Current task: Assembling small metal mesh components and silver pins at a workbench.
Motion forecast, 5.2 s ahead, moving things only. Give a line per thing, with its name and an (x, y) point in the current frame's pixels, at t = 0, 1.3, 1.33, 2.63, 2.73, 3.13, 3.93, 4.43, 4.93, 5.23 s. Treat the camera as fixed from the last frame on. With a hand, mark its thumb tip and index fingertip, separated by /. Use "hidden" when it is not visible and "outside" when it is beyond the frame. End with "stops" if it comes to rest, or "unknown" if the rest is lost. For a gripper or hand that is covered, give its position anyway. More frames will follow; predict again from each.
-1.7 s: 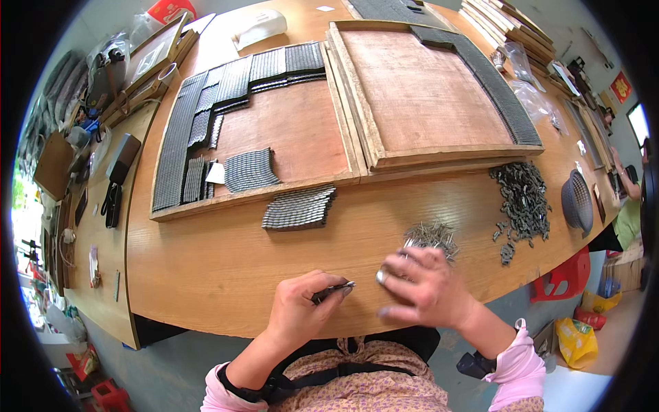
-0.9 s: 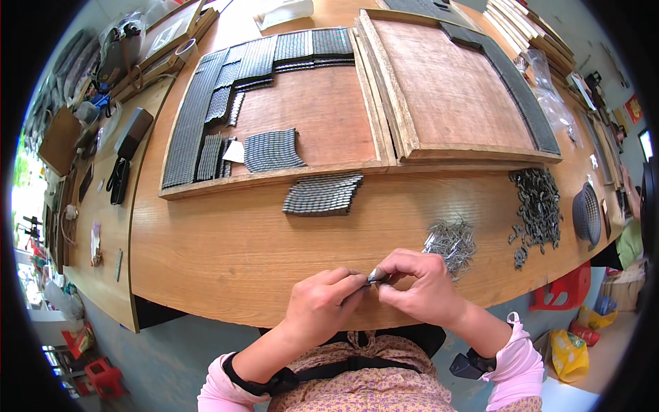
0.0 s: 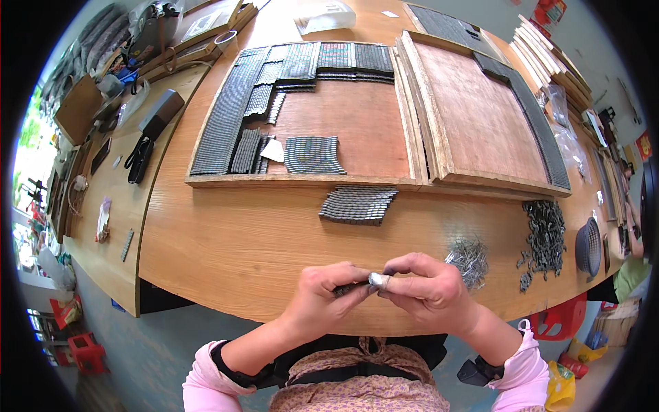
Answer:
narrow metal mesh band: hidden (314, 142) (314, 142) (368, 305) (375, 306) (409, 319) (363, 306) (353, 304) (363, 304) (364, 304)
small dark metal end link: hidden hidden hidden (507, 270) (510, 271) (437, 319) hidden hidden hidden hidden
left hand: (373, 290)/(375, 279) (321, 144)/(323, 123) (320, 143)/(321, 127) (385, 308)/(384, 301) (391, 310)/(390, 303) (422, 324)/(424, 315) (372, 309)/(375, 300) (364, 303)/(366, 295) (368, 307)/(372, 297) (368, 309)/(372, 299)
right hand: (387, 292)/(381, 283) (411, 292)/(410, 283) (421, 293)/(420, 283) (506, 275)/(514, 265) (502, 277)/(508, 268) (439, 324)/(444, 310) (439, 292)/(442, 281) (399, 342)/(399, 319) (393, 306)/(387, 296) (392, 303)/(388, 295)

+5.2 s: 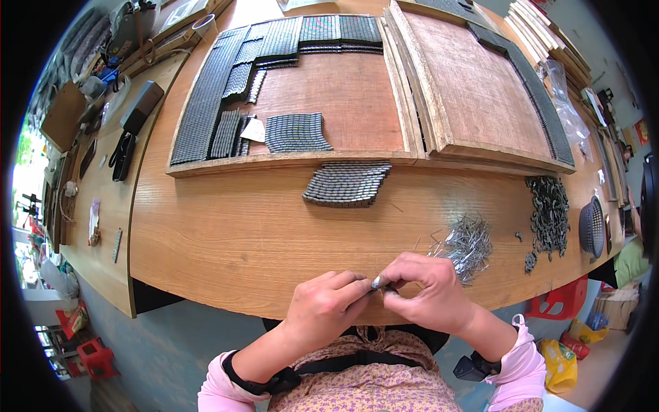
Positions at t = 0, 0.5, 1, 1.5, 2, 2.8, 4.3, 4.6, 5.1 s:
narrow metal mesh band: (359, 291) (353, 290) (345, 206) hidden hidden hidden hidden hidden hidden
narrow metal mesh band: hidden hidden hidden (288, 99) (366, 262) (391, 291) (354, 285) (355, 290) (360, 288)
small dark metal end link: hidden hidden hidden (517, 233) (509, 232) (469, 273) hidden hidden hidden
left hand: (365, 296)/(369, 286) (361, 289)/(365, 280) (305, 196)/(310, 182) (294, 99)/(295, 99) (382, 262)/(382, 256) (406, 292)/(408, 284) (373, 290)/(374, 280) (364, 288)/(366, 278) (364, 292)/(368, 280)
right hand: (389, 290)/(385, 282) (386, 289)/(381, 282) (384, 219)/(382, 212) (520, 241)/(524, 232) (508, 239)/(511, 229) (476, 273)/(472, 264) (410, 284)/(413, 259) (393, 339)/(392, 322) (383, 287)/(386, 279)

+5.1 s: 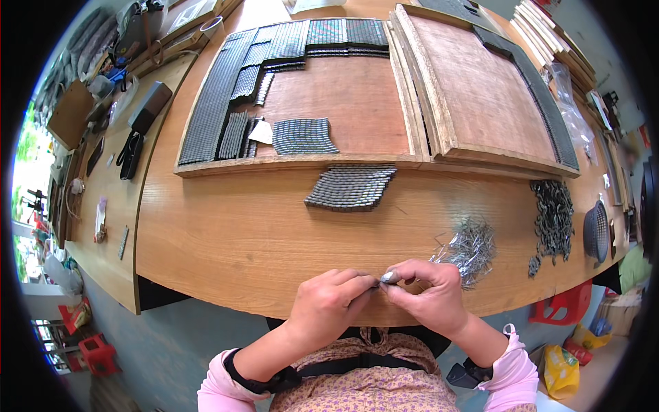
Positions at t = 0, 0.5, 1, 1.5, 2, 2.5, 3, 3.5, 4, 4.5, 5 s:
narrow metal mesh band: (364, 289) (355, 287) (346, 211) hidden hidden hidden hidden hidden hidden hidden hidden
narrow metal mesh band: hidden hidden hidden (292, 119) (289, 105) (347, 264) (388, 296) (391, 297) (379, 297) stops
small dark metal end link: hidden hidden hidden hidden hidden (512, 233) (417, 288) (414, 297) hidden hidden hidden
left hand: (367, 293)/(371, 281) (360, 288)/(366, 275) (309, 200)/(312, 191) (301, 127)/(301, 117) (298, 106)/(300, 102) (361, 266)/(368, 258) (406, 299)/(408, 292) (404, 303)/(405, 295) (381, 298)/(387, 288) stops
right hand: (386, 288)/(389, 280) (385, 290)/(380, 284) (397, 210)/(395, 200) (475, 250)/(472, 240) (530, 239)/(532, 226) (522, 245)/(520, 230) (421, 297)/(428, 278) (426, 302)/(430, 287) (415, 329)/(417, 320) (410, 298)/(403, 288) (403, 303)/(400, 297)

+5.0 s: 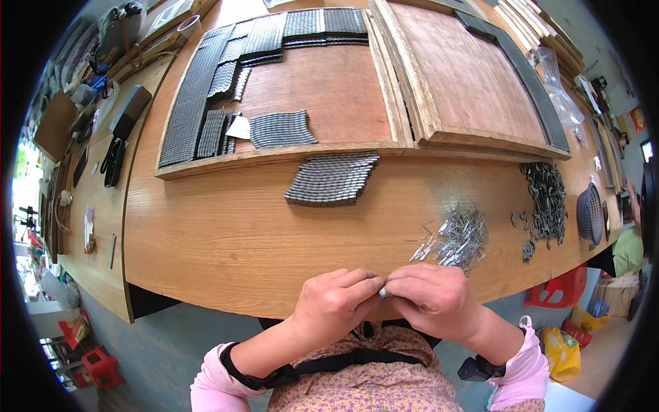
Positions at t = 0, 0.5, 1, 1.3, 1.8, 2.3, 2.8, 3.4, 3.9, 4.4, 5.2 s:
narrow metal mesh band: (369, 291) (336, 242) hidden hidden hidden hidden hidden hidden hidden hidden hidden
narrow metal mesh band: hidden hidden hidden (276, 108) (348, 250) (376, 299) (372, 300) (350, 281) (353, 279) (353, 280) (324, 208)
small dark metal end link: hidden hidden hidden (515, 219) (494, 237) (400, 299) hidden hidden hidden hidden hidden
left hand: (372, 297)/(380, 281) (327, 253)/(332, 239) (296, 136)/(296, 109) (283, 106)/(285, 104) (361, 252)/(360, 236) (388, 302)/(393, 289) (378, 305)/(381, 293) (353, 280)/(356, 271) (355, 283)/(358, 271) (354, 285)/(358, 272) (289, 210)/(295, 196)
right hand: (394, 296)/(391, 290) (369, 251)/(363, 239) (393, 263)/(391, 252) (511, 230)/(512, 219) (490, 245)/(493, 232) (412, 303)/(412, 291) (404, 302)/(404, 287) (387, 331)/(385, 318) (378, 278)/(375, 265) (375, 286)/(367, 276) (376, 224)/(371, 212)

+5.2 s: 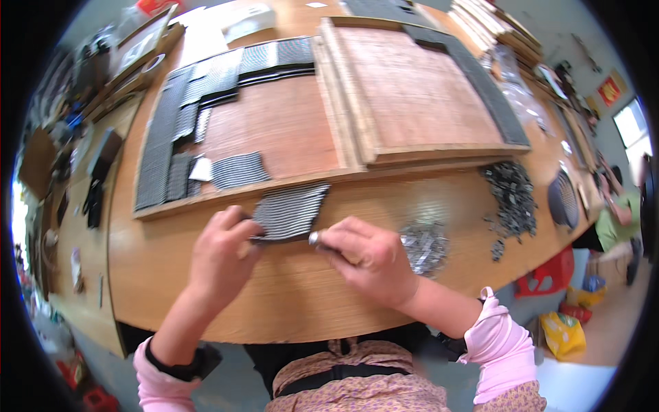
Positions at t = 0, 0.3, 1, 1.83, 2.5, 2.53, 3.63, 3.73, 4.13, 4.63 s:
narrow metal mesh band: hidden hidden (299, 276) (340, 306) (321, 306) (321, 307) (330, 308) (331, 307) (317, 308) (301, 305)
small dark metal end link: hidden hidden (460, 235) (368, 301) (339, 299) (339, 300) hidden hidden hidden hidden
left hand: (252, 243)/(255, 230) (238, 159)/(243, 141) (312, 273)/(321, 262) (357, 307)/(361, 301) (334, 307)/(335, 296) (332, 308)/(334, 297) (333, 311)/(336, 300) (332, 311)/(335, 301) (324, 310)/(326, 297) (314, 305)/(315, 295)
right hand: (330, 248)/(324, 238) (474, 222)/(473, 210) (459, 245)/(460, 234) (376, 310)/(381, 300) (378, 317)/(379, 291) (377, 320)/(378, 294) (351, 305)/(348, 294) (351, 308)/(347, 297) (345, 307)/(333, 300) (334, 304)/(319, 296)

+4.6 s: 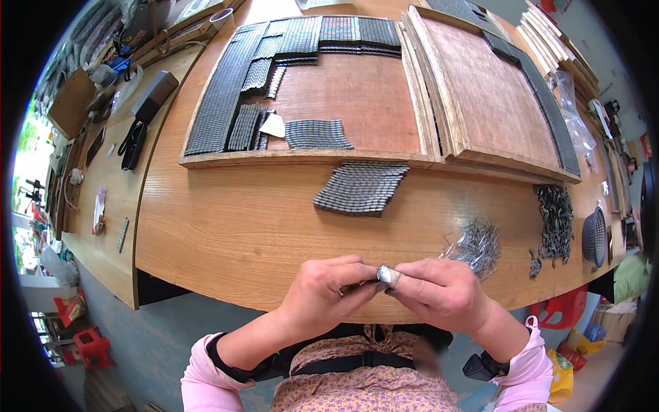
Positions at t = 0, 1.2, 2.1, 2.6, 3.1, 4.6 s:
stack of metal mesh bands: (360, 188) (360, 188) (375, 191) (379, 193) (379, 197) (381, 211)
left hand: (376, 287)/(381, 276) (327, 221)/(319, 176) (352, 224)/(345, 172) (354, 218)/(355, 157) (355, 223)/(353, 164) (362, 240)/(368, 176)
right hand: (399, 288)/(391, 278) (398, 221)/(408, 195) (383, 223)/(405, 167) (396, 223)/(400, 155) (394, 227)/(397, 157) (389, 258)/(427, 181)

